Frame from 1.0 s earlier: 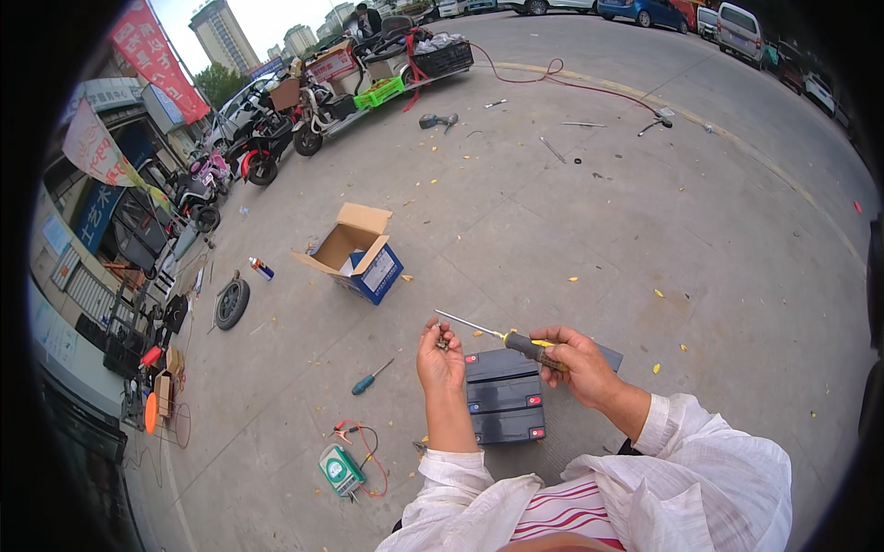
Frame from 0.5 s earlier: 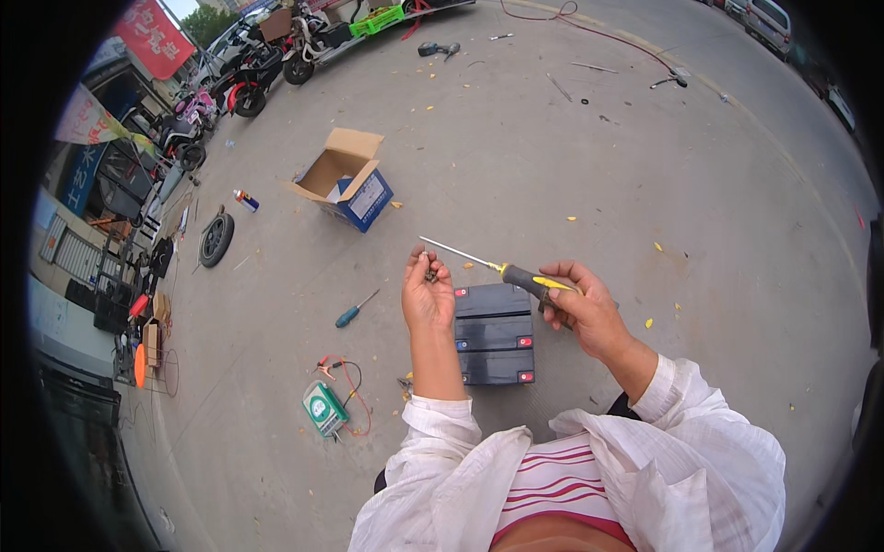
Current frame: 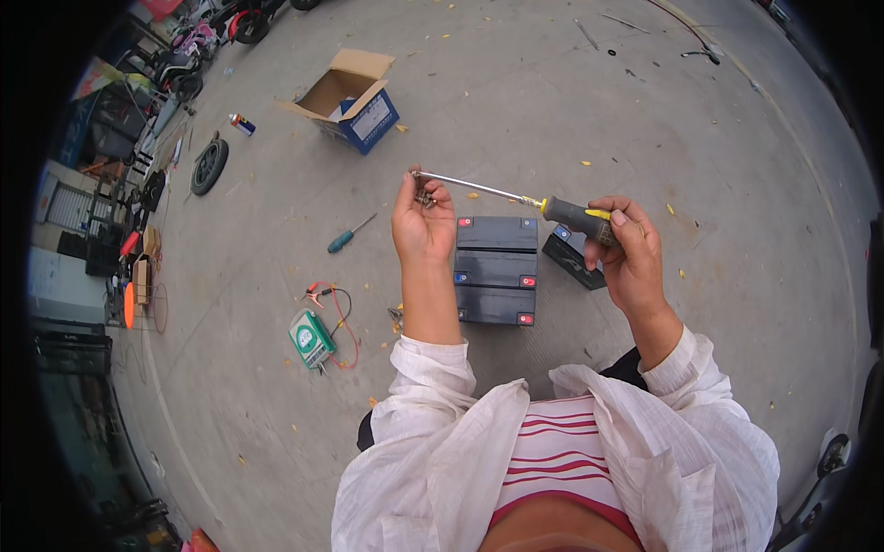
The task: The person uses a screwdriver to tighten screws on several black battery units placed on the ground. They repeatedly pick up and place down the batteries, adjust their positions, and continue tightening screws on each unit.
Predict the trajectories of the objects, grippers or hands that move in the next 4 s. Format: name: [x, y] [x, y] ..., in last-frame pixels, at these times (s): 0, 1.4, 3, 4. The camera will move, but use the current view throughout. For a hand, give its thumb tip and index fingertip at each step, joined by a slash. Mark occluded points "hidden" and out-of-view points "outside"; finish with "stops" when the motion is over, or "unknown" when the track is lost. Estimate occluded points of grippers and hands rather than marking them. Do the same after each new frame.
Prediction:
yellow and gray screwdriver: [548, 207] [550, 206] [579, 187] [646, 263]
handful of small metal screws: [424, 197] [423, 198] [454, 197] hidden
left hand: [404, 174]/[416, 166] [409, 173]/[419, 168] [445, 173]/[452, 173] [603, 272]/[603, 280]
right hand: [617, 213]/[594, 206] [614, 196]/[593, 214] [638, 193]/[633, 186] [666, 264]/[668, 245]

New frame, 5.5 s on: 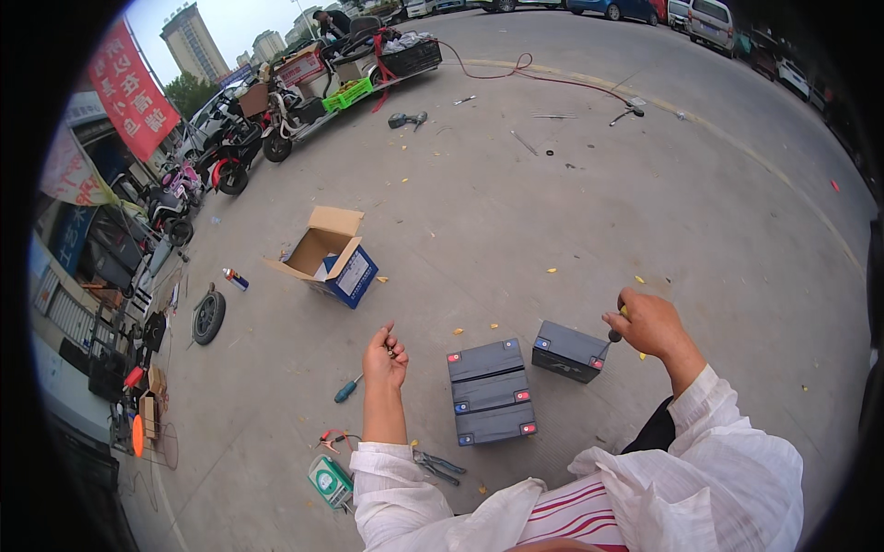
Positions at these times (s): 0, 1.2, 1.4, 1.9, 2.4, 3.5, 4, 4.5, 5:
handful of small metal screws: [391, 352] [305, 385] [304, 385] [304, 383] [304, 383] [302, 383] [302, 385] [302, 383] hidden
left hand: [385, 327]/[392, 321] [291, 368]/[294, 361] [291, 368]/[293, 361] [291, 367]/[293, 360] [291, 367]/[294, 359] [288, 368]/[292, 361] [288, 369]/[290, 360] [288, 367]/[290, 360] [272, 353]/[257, 338]

